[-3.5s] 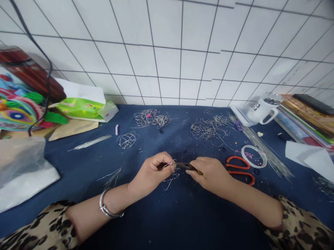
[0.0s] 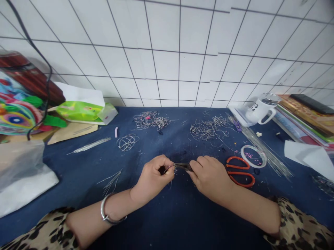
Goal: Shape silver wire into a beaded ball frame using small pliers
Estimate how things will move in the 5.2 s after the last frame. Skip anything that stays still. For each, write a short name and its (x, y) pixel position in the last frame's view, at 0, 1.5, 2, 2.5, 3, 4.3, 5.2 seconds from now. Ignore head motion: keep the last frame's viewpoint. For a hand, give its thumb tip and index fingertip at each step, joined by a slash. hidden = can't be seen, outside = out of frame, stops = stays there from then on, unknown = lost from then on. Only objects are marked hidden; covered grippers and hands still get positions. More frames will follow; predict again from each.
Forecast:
small dark pliers: (187, 167) (187, 164) (190, 163) (190, 168) (188, 167) (192, 163) (192, 159)
left hand: (171, 167)/(172, 170) (173, 163)/(173, 166) (174, 162)/(176, 163) (177, 165)/(178, 167) (176, 164)/(178, 167) (171, 168)/(173, 170) (147, 184)/(152, 186)
right hand: (190, 171)/(194, 170) (193, 167)/(192, 163) (189, 167)/(190, 170) (187, 173)/(191, 177) (187, 173)/(190, 177) (190, 169)/(189, 170) (189, 165)/(190, 167)

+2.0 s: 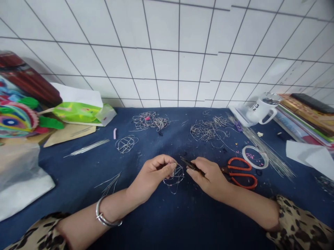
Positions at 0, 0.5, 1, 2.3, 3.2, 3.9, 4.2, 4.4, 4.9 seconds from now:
small dark pliers: (192, 165) (191, 170) (190, 170) (193, 166) (193, 161) (192, 163) (192, 164) (190, 172) (189, 174)
beaded silver wire ball frame: (174, 175) (177, 178) (177, 179) (172, 182) stops
short silver wire piece: hidden hidden hidden hidden hidden hidden hidden (162, 172) (170, 172)
left hand: (175, 164)/(177, 166) (178, 168)/(179, 169) (176, 167)/(179, 170) (172, 171)/(173, 173) (147, 188)/(152, 189) (147, 187)/(149, 195) (147, 183)/(146, 190) (159, 175)/(157, 176) (171, 169)/(169, 168)
right hand: (190, 170)/(191, 172) (188, 176)/(192, 180) (188, 176)/(191, 180) (191, 172)/(191, 173) (190, 167)/(191, 170) (190, 169)/(191, 172) (190, 171)/(191, 174) (188, 178)/(191, 179) (188, 181)/(189, 178)

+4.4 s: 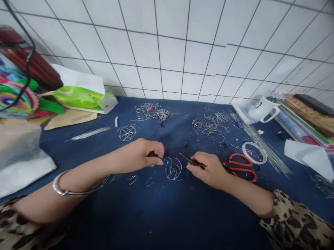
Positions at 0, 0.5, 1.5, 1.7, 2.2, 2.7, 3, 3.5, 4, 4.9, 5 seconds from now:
short silver wire piece: (164, 159) (173, 159) (171, 156) (169, 156) (172, 157) (175, 156) (175, 154) (177, 157) (180, 154) hidden hidden
left hand: (161, 161)/(159, 163) (174, 155)/(171, 156) (175, 154)/(175, 152) (178, 158)/(176, 155) (179, 159)/(175, 157) (177, 157)/(176, 157) (175, 156)/(173, 156) (178, 158)/(177, 159) (176, 159)/(182, 156) (174, 159)/(175, 159) (175, 160)/(174, 159)
right hand: (190, 166)/(192, 168) (189, 169)/(190, 167) (190, 167)/(190, 164) (190, 166)/(190, 165) (190, 166)/(192, 167) (191, 165)/(192, 165) (191, 164)/(192, 164) (191, 164)/(192, 166) (192, 161)/(195, 164) (193, 161)/(196, 160) (193, 161)/(196, 161)

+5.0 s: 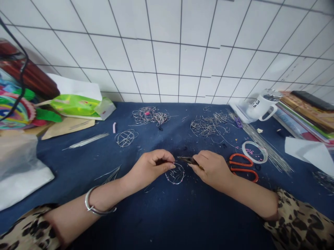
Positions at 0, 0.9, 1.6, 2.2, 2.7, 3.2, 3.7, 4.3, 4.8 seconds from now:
left hand: (173, 164)/(173, 163) (174, 167)/(173, 160) (174, 166)/(172, 158) (174, 165)/(175, 162) (175, 165)/(178, 166) (177, 169)/(178, 170) (176, 165)/(175, 169) (174, 163)/(175, 166) (174, 164)/(177, 167)

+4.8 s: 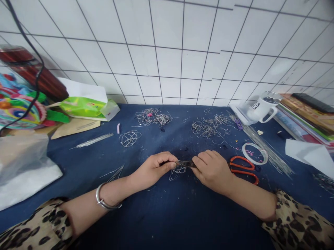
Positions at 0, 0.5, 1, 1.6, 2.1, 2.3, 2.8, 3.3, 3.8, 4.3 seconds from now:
small dark pliers: (189, 164) (190, 162) (191, 164) (191, 165) (190, 164) (191, 165) (191, 164) (190, 163) (190, 164) (196, 158)

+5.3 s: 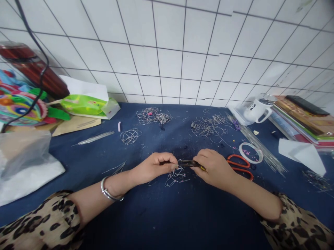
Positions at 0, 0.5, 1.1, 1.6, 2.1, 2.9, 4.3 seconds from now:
right hand: (194, 167)/(195, 164) (196, 165)/(198, 163) (195, 168)/(197, 166) (198, 163)/(198, 160) (197, 166)/(200, 166) (191, 171)/(193, 173) (195, 168)/(198, 169)

